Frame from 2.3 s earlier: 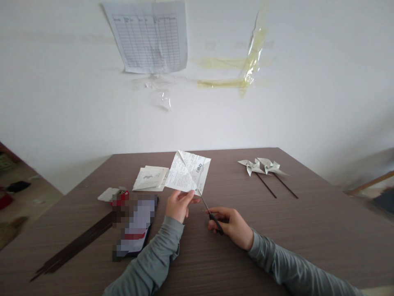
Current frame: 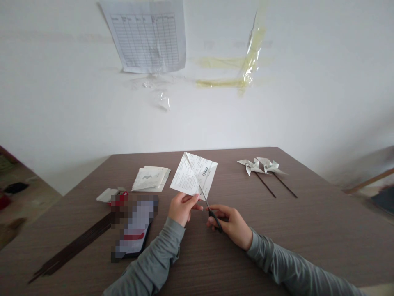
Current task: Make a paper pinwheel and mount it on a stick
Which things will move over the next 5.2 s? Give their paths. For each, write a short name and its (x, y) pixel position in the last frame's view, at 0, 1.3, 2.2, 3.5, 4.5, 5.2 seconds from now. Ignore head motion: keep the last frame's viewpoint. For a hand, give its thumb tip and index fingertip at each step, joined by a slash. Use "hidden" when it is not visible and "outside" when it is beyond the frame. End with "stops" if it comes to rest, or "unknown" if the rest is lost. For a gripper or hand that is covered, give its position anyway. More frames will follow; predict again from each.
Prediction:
printed paper square with diagonal slits: (194, 175) (197, 177) (197, 179) (190, 177) (212, 198) (209, 191)
black-handled scissors: (210, 210) (211, 209) (210, 208) (216, 213) (225, 191) (227, 193)
left hand: (202, 196)/(196, 195) (204, 198)/(199, 197) (201, 193)/(195, 195) (194, 190)/(190, 192) (205, 199)/(199, 206) (203, 200)/(199, 199)
right hand: (201, 219)/(203, 213) (203, 218)/(204, 210) (202, 219)/(202, 210) (210, 219)/(208, 212) (225, 199)/(222, 190) (220, 199)/(221, 190)

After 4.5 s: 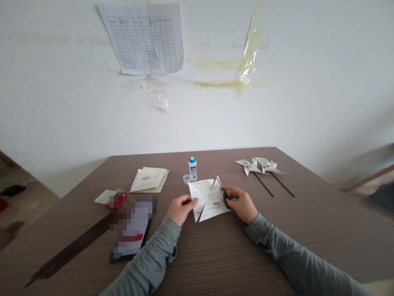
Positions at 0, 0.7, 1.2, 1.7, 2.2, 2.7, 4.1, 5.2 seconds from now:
printed paper square with diagonal slits: (209, 198) (206, 191) (206, 190) (205, 191) (195, 181) (185, 176) stops
black-handled scissors: (222, 191) (223, 193) (224, 193) (222, 195) (221, 198) (214, 207) (209, 213) (209, 214)
left hand: (202, 199)/(196, 206) (200, 200)/(196, 199) (207, 205)/(203, 203) (209, 205)/(205, 201) (199, 200)/(196, 197) (191, 192)/(188, 193) stops
right hand: (222, 199)/(219, 191) (217, 200)/(218, 190) (216, 198)/(219, 190) (215, 201)/(218, 192) (213, 201)/(216, 196) (206, 212)/(209, 210) (202, 222)/(206, 218) (202, 222)/(205, 218)

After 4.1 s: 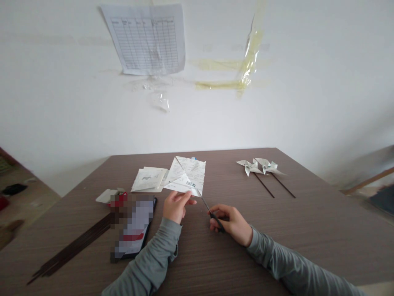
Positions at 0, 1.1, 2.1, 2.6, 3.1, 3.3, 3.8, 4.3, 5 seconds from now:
printed paper square with diagonal slits: (186, 176) (186, 177) (188, 179) (193, 180) (193, 179) (193, 179) (196, 181) stops
left hand: (193, 192)/(188, 194) (191, 192)/(187, 193) (195, 193)/(188, 194) (200, 194)/(193, 196) (199, 195)/(194, 197) (200, 195)/(194, 197) (202, 196)/(194, 200) (202, 197)/(195, 199) (203, 198)/(198, 199)

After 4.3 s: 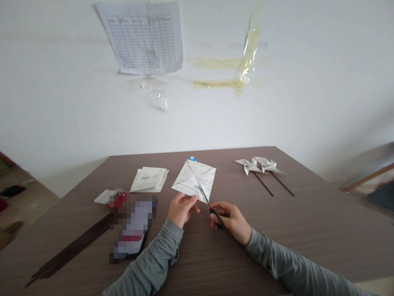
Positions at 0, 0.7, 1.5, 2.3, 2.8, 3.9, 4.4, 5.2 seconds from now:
printed paper square with diagonal slits: (195, 180) (197, 180) (195, 179) (207, 201) (207, 203) stops
black-handled scissors: (211, 208) (211, 208) (210, 209) (218, 198) (218, 197) (213, 201) (209, 201) (202, 201)
left hand: (200, 196)/(193, 198) (201, 198)/(196, 198) (199, 197)/(194, 198) (211, 207)/(200, 209) (195, 208)/(199, 202) (199, 210)/(201, 204) (195, 206)/(199, 201) (192, 210)/(198, 212)
right hand: (202, 217)/(208, 212) (203, 215)/(208, 212) (202, 217)/(209, 213) (222, 203)/(213, 196) (222, 202)/(216, 194) (231, 204)/(220, 203) (219, 201)/(214, 205) (214, 209)/(207, 201)

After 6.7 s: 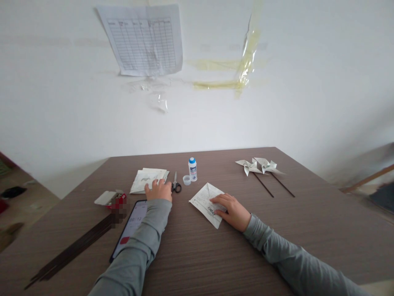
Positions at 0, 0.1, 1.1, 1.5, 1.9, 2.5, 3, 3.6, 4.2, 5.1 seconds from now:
printed paper square with diagonal slits: (209, 204) (209, 204) (202, 209) (197, 212) stops
glue bottle with blue top: (193, 169) (193, 169) (193, 169) (193, 169) (193, 169) (191, 170) (205, 167) (220, 181) (223, 182) (221, 186)
left hand: (166, 190)/(173, 191) (177, 191)/(183, 187) (195, 216)/(200, 202) (192, 218)/(195, 200) (185, 211)/(185, 196) (178, 213)/(181, 199) (178, 213)/(180, 199) (187, 215)/(190, 200) (191, 216)/(195, 202) (197, 219)/(199, 203)
right hand: (214, 209)/(205, 204) (213, 210)/(206, 207) (209, 220)/(200, 203) (209, 222)/(202, 200) (207, 185)/(199, 179) (201, 181)/(186, 176) (213, 178)/(198, 174) (230, 190)/(215, 188) (228, 187)/(215, 182) (211, 190)/(214, 192)

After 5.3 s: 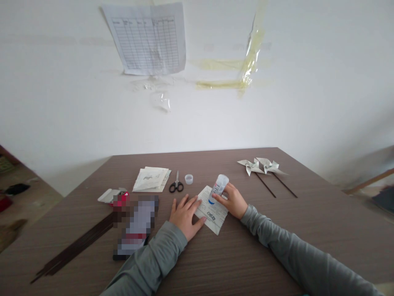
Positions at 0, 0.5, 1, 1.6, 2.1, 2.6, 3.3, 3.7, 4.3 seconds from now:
glue bottle with blue top: (219, 189) (216, 191) (215, 191) (214, 192) (214, 191) (215, 192) (219, 189) (221, 185) (224, 179)
left hand: (200, 218)/(201, 201) (199, 217)/(197, 199) (198, 217)/(195, 198) (194, 214)/(194, 200) stops
right hand: (209, 194)/(211, 193) (208, 197)/(212, 198) (208, 198)/(212, 199) (207, 199)/(214, 201) (208, 198)/(214, 199) (207, 198)/(215, 200) (211, 194)/(215, 194) unknown

